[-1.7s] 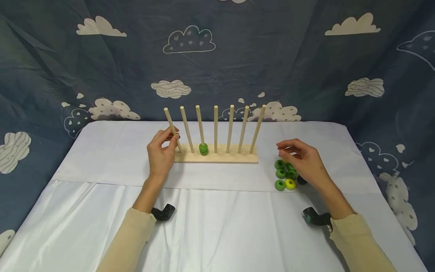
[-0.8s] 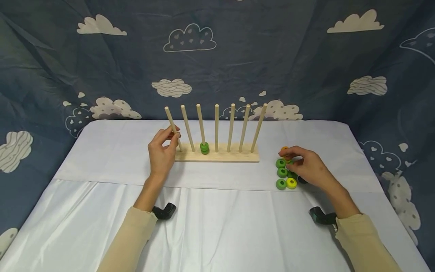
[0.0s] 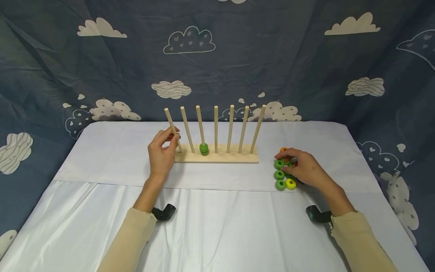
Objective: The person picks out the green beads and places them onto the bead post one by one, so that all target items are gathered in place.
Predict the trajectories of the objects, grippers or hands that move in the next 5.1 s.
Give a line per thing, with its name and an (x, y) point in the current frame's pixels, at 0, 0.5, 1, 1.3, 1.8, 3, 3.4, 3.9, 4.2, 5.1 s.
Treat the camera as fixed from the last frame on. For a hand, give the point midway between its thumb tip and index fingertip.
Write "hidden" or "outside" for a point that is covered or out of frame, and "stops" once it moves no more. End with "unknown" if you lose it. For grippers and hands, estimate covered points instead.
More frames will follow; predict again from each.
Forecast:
green wooden bead: (279, 164) (277, 161) (272, 153) (267, 148) (259, 147) (241, 143) (235, 141) (226, 140) (223, 139) (216, 130)
right hand: (287, 163) (286, 159) (281, 151) (275, 148) (266, 146) (248, 143) (243, 143) (235, 141) (233, 140) (226, 132)

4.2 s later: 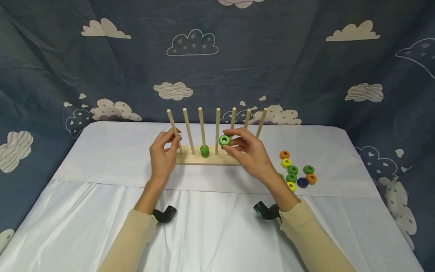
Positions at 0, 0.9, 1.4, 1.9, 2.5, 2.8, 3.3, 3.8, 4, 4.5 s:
green wooden bead: (224, 141) (218, 132) (214, 132) (209, 127) (206, 121) (203, 116) (202, 110) stops
right hand: (234, 142) (228, 134) (223, 132) (219, 128) (215, 123) (213, 117) (212, 111) stops

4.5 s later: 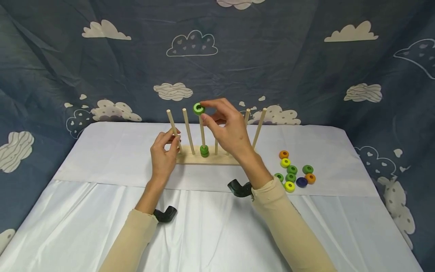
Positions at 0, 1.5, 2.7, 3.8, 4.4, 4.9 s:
green wooden bead: (198, 109) (204, 146) stops
right hand: (210, 111) (241, 131) (269, 144) (280, 154) (283, 163) (284, 171)

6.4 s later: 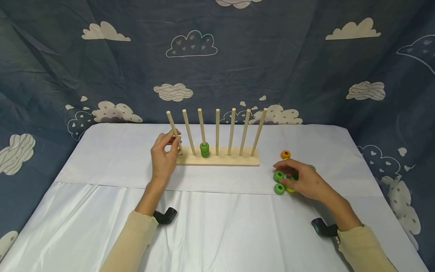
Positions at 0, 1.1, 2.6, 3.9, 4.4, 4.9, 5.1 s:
green wooden bead: (279, 176) (276, 159) (262, 147) (250, 138) (244, 134) (239, 133) (234, 133)
right hand: (285, 174) (282, 160) (270, 148) (259, 139) (255, 135) (248, 134) (245, 133)

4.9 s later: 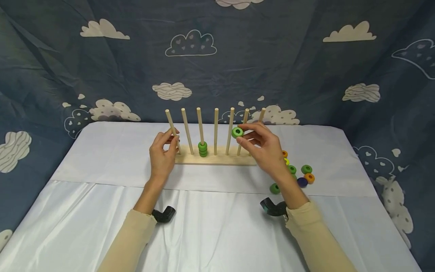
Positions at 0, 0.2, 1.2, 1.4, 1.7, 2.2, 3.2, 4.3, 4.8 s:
green wooden bead: (237, 132) (233, 132) (219, 126) (217, 126) (215, 124) (208, 121) (201, 110) (198, 107) (198, 108)
right hand: (247, 134) (243, 133) (230, 128) (228, 128) (225, 126) (218, 123) (212, 113) stops

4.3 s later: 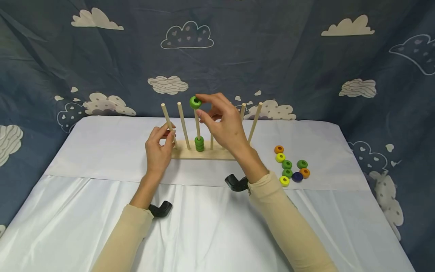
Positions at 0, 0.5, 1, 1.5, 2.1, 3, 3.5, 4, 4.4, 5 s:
green wooden bead: (195, 102) (195, 103) (199, 136) stops
right hand: (206, 106) (207, 107) (208, 112) (219, 119) (235, 128) (252, 140) (260, 144) (264, 147) (268, 149) (273, 156)

